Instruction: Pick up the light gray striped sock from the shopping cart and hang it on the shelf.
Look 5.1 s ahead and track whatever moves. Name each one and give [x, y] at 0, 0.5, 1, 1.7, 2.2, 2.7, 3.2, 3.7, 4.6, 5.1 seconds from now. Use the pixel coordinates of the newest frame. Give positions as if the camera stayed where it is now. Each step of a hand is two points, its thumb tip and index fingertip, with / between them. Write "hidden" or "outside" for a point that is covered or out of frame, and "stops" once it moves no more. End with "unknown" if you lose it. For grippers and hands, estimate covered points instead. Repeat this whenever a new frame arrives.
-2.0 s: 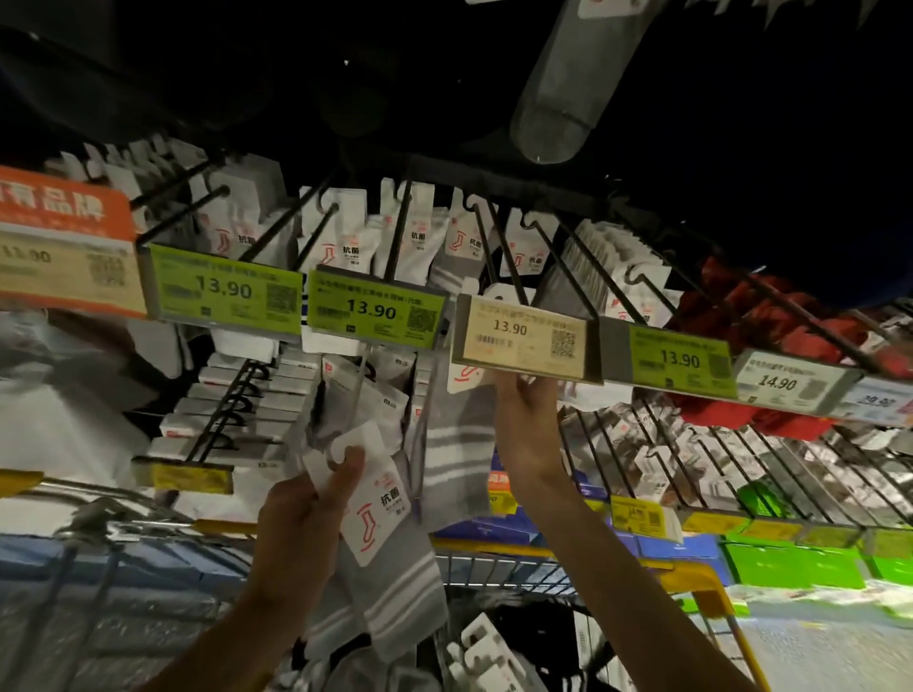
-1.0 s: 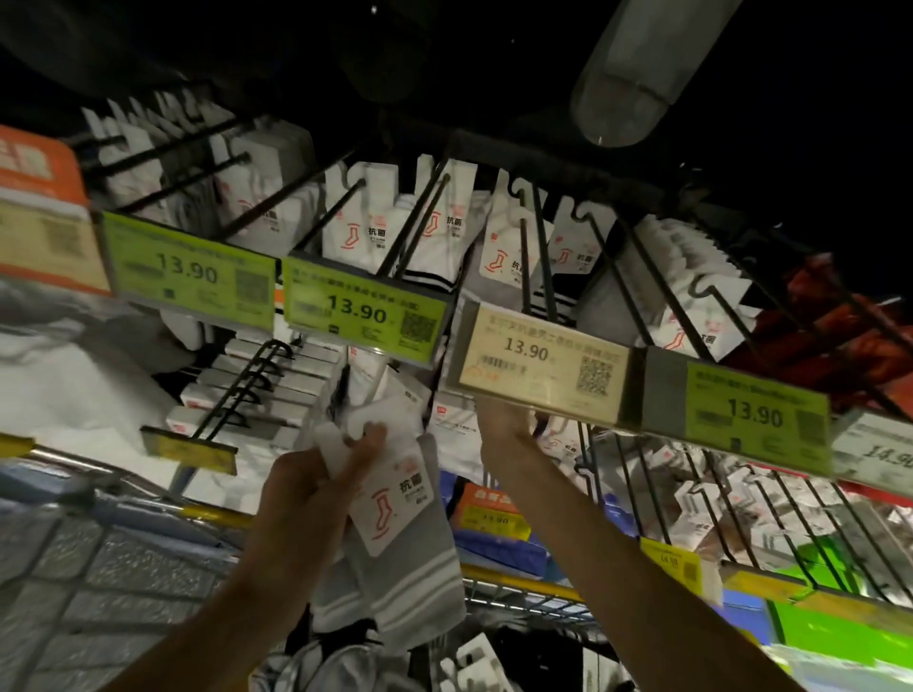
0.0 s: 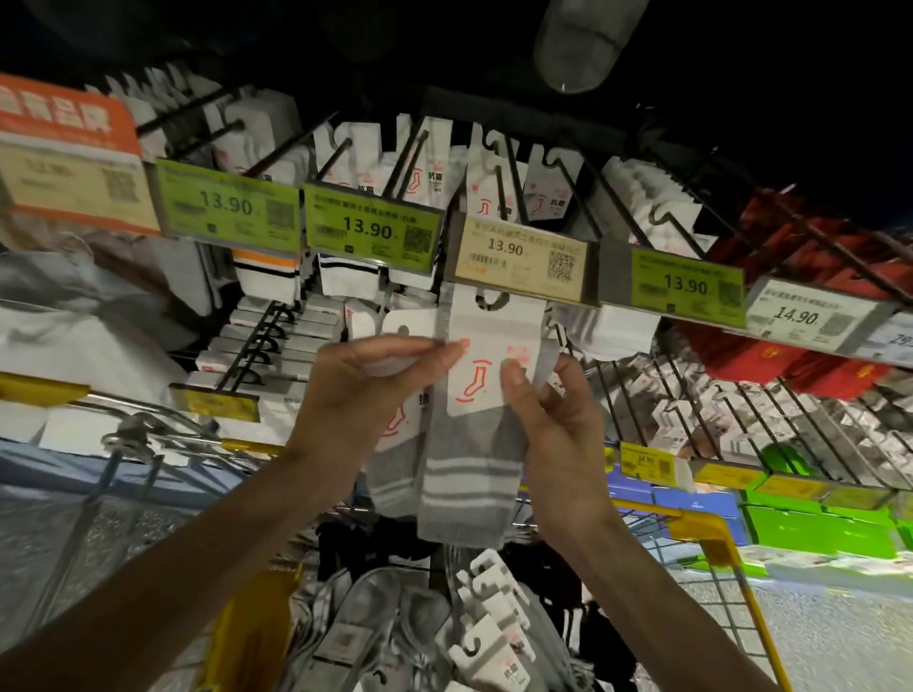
light gray striped sock: [478, 421] [462, 408] [471, 427] [469, 363] [493, 202] [493, 202] [493, 202] [493, 202] hidden hidden
light gray striped sock: [395, 449] [386, 442] [386, 462] [386, 408] [400, 427] [484, 428] [474, 387] [470, 365] [494, 210] [488, 201]
left hand: [458, 354]/[451, 343] [442, 345]/[436, 328] [440, 364]/[438, 350] [421, 319]/[413, 311] [428, 352]/[431, 330] [485, 376]/[447, 273] [464, 334]/[476, 323] [466, 290]/[472, 282] [435, 324]/[461, 303] [424, 308]/[434, 315]
right hand: [507, 371]/[508, 361] [490, 337]/[512, 353] [504, 356]/[508, 337] [497, 284]/[516, 254] [461, 384]/[439, 400] [496, 426]/[498, 385] [490, 369]/[496, 338] [494, 308]/[492, 300] [463, 295]/[458, 291] unknown

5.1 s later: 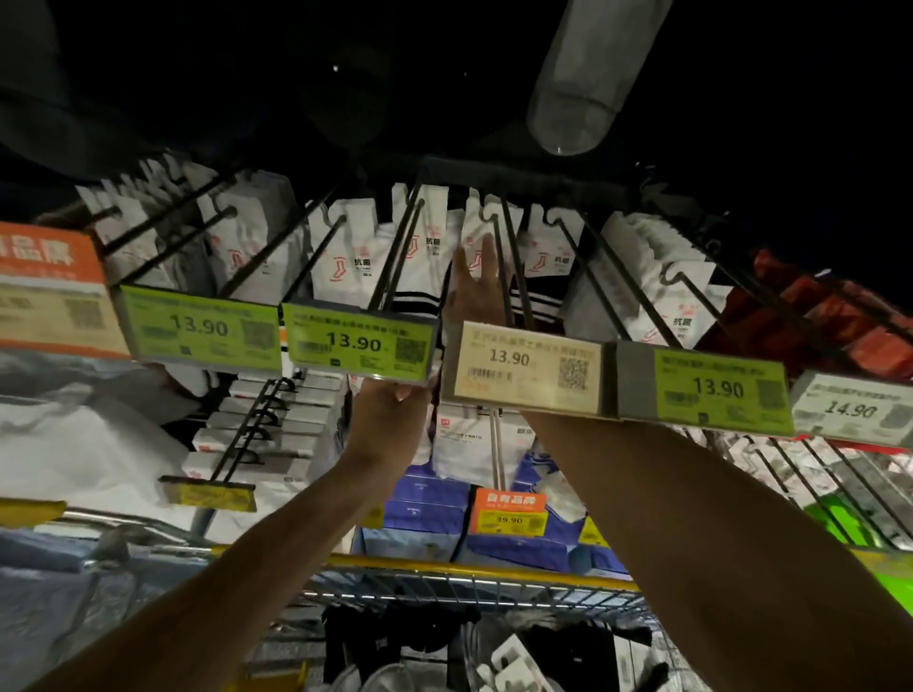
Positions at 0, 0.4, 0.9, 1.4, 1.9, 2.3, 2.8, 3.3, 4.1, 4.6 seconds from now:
light gray striped sock: hidden hidden hidden hidden hidden hidden hidden hidden outside [473, 686]
left hand: [426, 388]/[437, 394] [429, 425]/[439, 392] outside outside outside outside/[269, 641] outside [305, 655]/[330, 686] outside outside

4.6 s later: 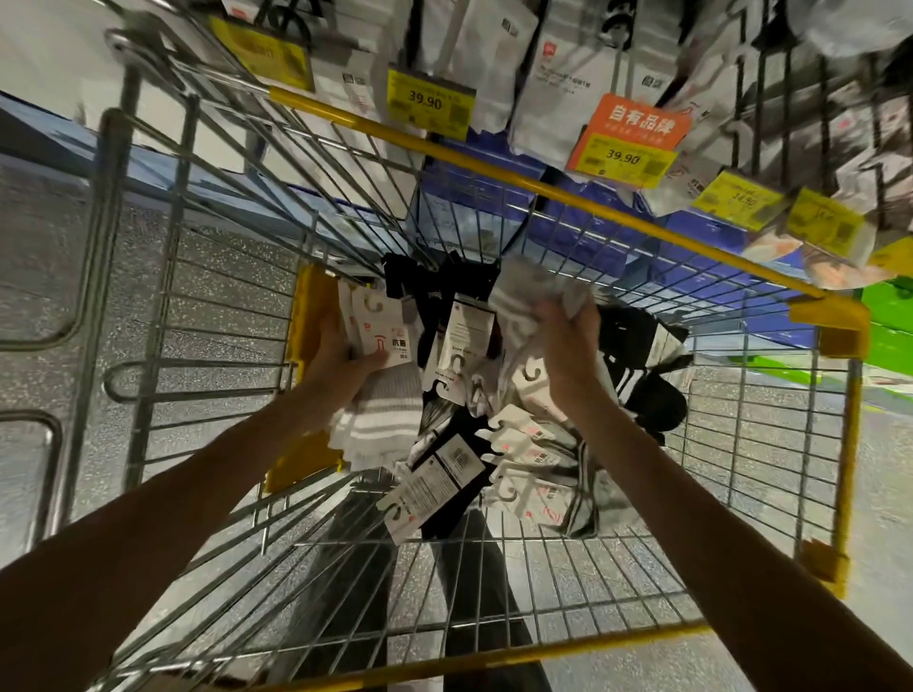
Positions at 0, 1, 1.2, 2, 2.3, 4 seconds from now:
light gray striped sock: hidden hidden hidden [325, 193] [404, 258] hidden
light gray striped sock: [382, 382] [384, 280] [411, 227] [530, 117] [493, 226] outside
light gray striped sock: [531, 314] [453, 366] [472, 352] [895, 172] [713, 216] outside
left hand: [386, 355]/[357, 320] [444, 342]/[442, 313] [478, 328]/[486, 290] unknown
right hand: [541, 291]/[540, 296] [483, 365]/[491, 346] [496, 323]/[505, 296] outside [794, 108]/[791, 65] outside

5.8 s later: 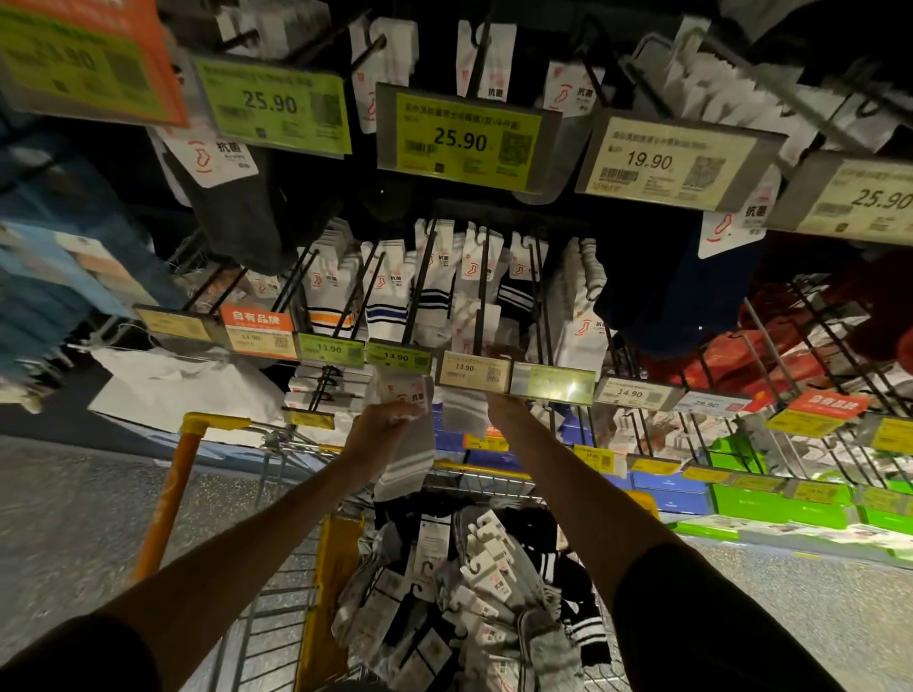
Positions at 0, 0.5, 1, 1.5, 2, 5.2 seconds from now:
light gray striped sock: [405, 435] [443, 452] [467, 447] [464, 437] [465, 437] [479, 302]
light gray striped sock: [466, 399] [474, 324] [474, 324] [474, 324] [474, 324] hidden
left hand: [411, 418]/[422, 412] [442, 443]/[415, 366] [464, 428]/[469, 407] [459, 411]/[464, 394] [459, 413]/[463, 395] [439, 436]/[446, 413]
right hand: [480, 393]/[482, 398] [469, 446]/[458, 449] [477, 433]/[479, 416] [479, 408]/[478, 401] [481, 408]/[480, 398] [471, 408]/[467, 408]

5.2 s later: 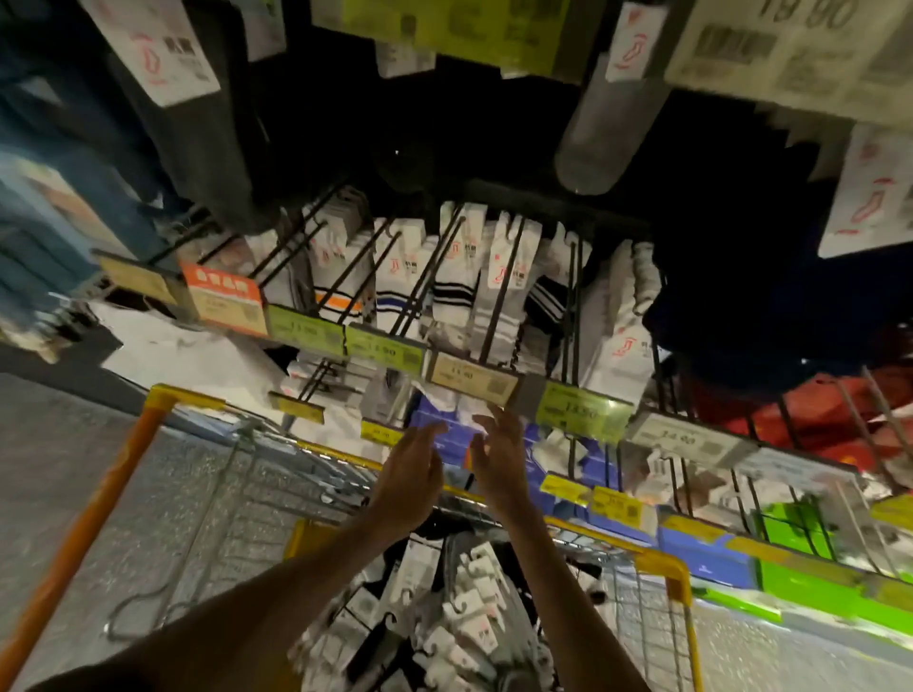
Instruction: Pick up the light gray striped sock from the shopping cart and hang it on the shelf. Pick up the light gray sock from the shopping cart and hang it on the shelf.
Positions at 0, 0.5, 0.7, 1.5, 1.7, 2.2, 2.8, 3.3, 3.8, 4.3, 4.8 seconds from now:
bunch of light gray ankle socks: hidden hidden hidden outside [471, 677] [453, 655] [385, 622] [389, 618] [393, 643] [383, 637] [342, 558]
light gray ankle sock: hidden hidden hidden hidden hidden hidden [465, 666] [465, 666] [493, 662] [467, 686] [483, 671]
left hand: [430, 453]/[444, 427] [391, 604]/[411, 579] unknown
right hand: [474, 425]/[472, 424] [453, 625]/[458, 612] outside/[458, 670] outside outside/[492, 655] [476, 613]/[485, 614] outside/[477, 641] [460, 687]/[485, 657] outside/[493, 650] [479, 668]/[491, 651] [531, 578]/[542, 522]

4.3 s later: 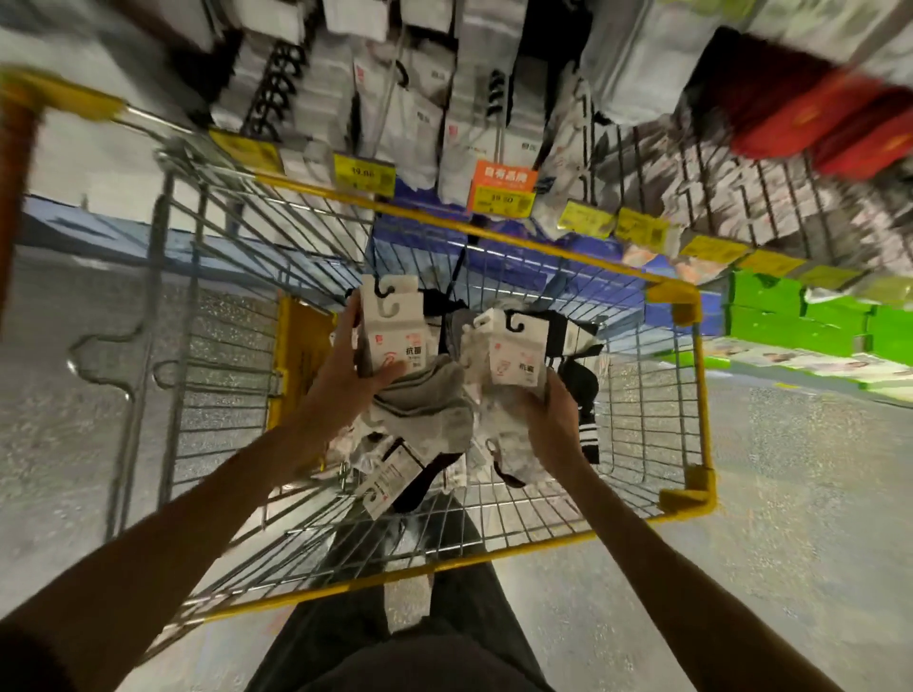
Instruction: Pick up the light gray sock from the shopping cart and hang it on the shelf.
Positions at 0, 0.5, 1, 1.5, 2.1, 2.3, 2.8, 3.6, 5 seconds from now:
bunch of light gray ankle socks: [409, 374] outside hidden hidden hidden hidden hidden hidden hidden
left hand: [400, 371]/[362, 295] outside unknown
right hand: [510, 389]/[518, 377] outside unknown

